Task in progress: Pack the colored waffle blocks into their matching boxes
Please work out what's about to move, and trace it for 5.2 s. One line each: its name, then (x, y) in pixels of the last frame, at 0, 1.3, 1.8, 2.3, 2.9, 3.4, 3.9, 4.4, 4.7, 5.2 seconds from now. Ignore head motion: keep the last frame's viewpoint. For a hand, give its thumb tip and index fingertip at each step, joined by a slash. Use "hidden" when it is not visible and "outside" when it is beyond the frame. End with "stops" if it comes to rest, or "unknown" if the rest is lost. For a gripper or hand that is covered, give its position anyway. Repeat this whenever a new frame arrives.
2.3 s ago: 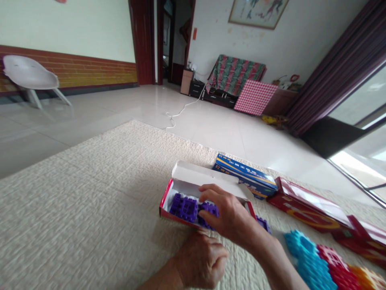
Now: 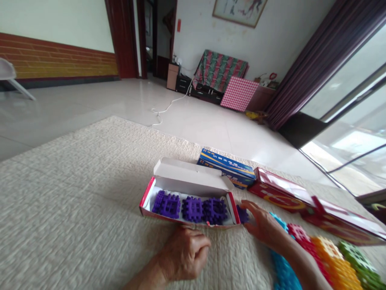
red and green battery box: (190, 203) (190, 203) (193, 203) (194, 203) (196, 208) (192, 203) (214, 255) outside (223, 280) (227, 286)
purple solid waffle block: (242, 214) (196, 208) stops
left hand: (203, 248)/(204, 257) (203, 250)/(202, 256) (200, 247)/(206, 251) (202, 248)/(202, 255) (205, 250)/(203, 252) (168, 169)/(165, 173) (174, 217)/(180, 224) (184, 242)/(187, 229) (180, 234)/(185, 215) (181, 235)/(186, 220)
right hand: (248, 223)/(238, 208) (223, 216)/(221, 208) (236, 223)/(239, 205) (237, 220)/(232, 204) (237, 220)/(231, 202) (237, 221)/(229, 201) (289, 287)/(264, 242) outside outside outside

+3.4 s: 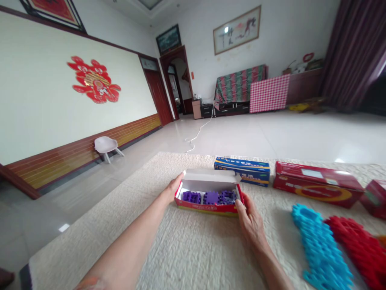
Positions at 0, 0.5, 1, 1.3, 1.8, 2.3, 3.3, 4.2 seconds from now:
red and green battery box: (209, 197) (223, 224) (232, 243) (233, 242) (236, 247) (235, 245) (244, 248) (244, 251)
left hand: (186, 172)/(188, 177) (189, 195)/(197, 206) (195, 208)/(200, 206) (195, 208)/(201, 200) (196, 209)/(200, 202) (195, 209)/(197, 201) (194, 212)/(197, 212) (196, 212)/(202, 210)
right hand: (238, 201)/(238, 191) (271, 237)/(269, 219) outside/(293, 260) outside/(299, 269) outside/(300, 270) outside/(301, 266) outside/(336, 273) outside/(320, 279)

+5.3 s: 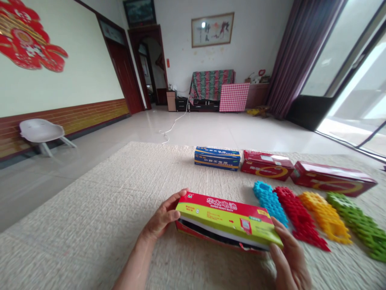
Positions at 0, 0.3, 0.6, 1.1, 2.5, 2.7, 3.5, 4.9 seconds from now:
red and green battery box: (224, 222) (225, 222) (225, 223) (228, 222) (230, 221) (230, 222) (227, 220) (235, 226)
left hand: (178, 213)/(185, 194) (176, 217)/(183, 200) (179, 205)/(181, 203) (176, 221)/(187, 194) (181, 226)/(191, 192) (181, 226)/(190, 192) (181, 197)/(187, 186) (184, 208)/(188, 188)
right hand: (271, 243)/(272, 227) (272, 246)/(274, 230) (279, 251)/(276, 234) (283, 247)/(279, 227) (281, 239)/(277, 221) (282, 235)/(280, 218) (278, 243)/(283, 220) (276, 251)/(284, 226)

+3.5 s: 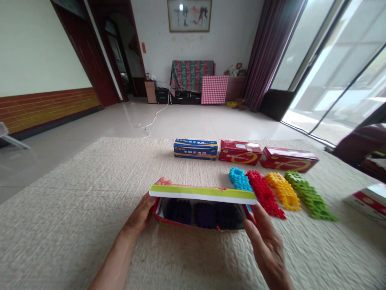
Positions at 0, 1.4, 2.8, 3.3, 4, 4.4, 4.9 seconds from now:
red and green battery box: (203, 207) (208, 212) (197, 257) (193, 249) (194, 250) (199, 248) (200, 243)
left hand: (155, 192)/(164, 179) (159, 202)/(164, 182) (121, 249)/(140, 222) (126, 250)/(141, 225) (125, 241)/(141, 219) (134, 241)/(145, 217) (146, 239)/(147, 219)
right hand: (246, 220)/(251, 199) (243, 228)/(250, 205) (248, 252)/(248, 222) (252, 253)/(248, 224) (246, 256)/(242, 237) (251, 253)/(246, 236) (246, 246)/(245, 228)

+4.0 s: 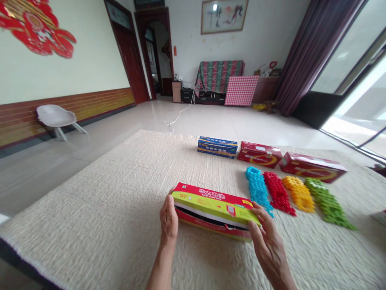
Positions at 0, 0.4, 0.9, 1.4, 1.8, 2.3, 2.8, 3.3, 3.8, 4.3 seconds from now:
red and green battery box: (213, 210) (217, 210) (217, 207) (215, 203) (209, 198) (203, 193) (186, 172) (177, 155) (174, 146) (174, 143)
left hand: (169, 194)/(175, 187) (173, 197)/(179, 187) (180, 199)/(179, 189) (180, 196)/(178, 187) (169, 192)/(165, 189) (170, 191)/(165, 188) (162, 172)/(160, 171) (166, 159)/(156, 156) (174, 153)/(172, 154) (177, 156)/(177, 155)
right hand: (251, 222)/(250, 212) (255, 221)/(253, 213) (252, 218)/(253, 208) (251, 215)/(252, 202) (240, 216)/(246, 205) (232, 216)/(238, 208) (210, 190)/(213, 182) (198, 174)/(199, 161) (194, 159)/(191, 155) (203, 152)/(200, 146)

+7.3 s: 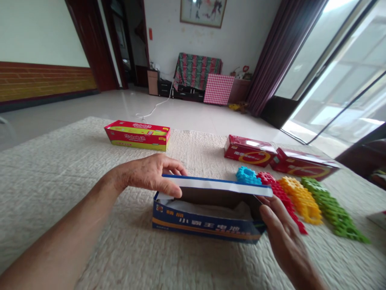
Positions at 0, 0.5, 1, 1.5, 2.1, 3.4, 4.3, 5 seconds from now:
blue battery box: (209, 211) (207, 207) (205, 214) (207, 206) (203, 209) (209, 198) (209, 194) (217, 193)
left hand: (180, 191)/(187, 180) (176, 160)/(181, 149) (183, 186)/(182, 178) (163, 187)/(187, 171) (150, 180)/(157, 173) (169, 171)/(178, 171) (161, 171)/(163, 167) (193, 228)/(213, 220)
right hand: (261, 204)/(252, 188) (272, 202)/(272, 185) (256, 210)/(255, 201) (265, 212)/(260, 204) (260, 225)/(257, 207) (257, 222)/(260, 204) (258, 218)/(257, 207) (263, 219)/(260, 207)

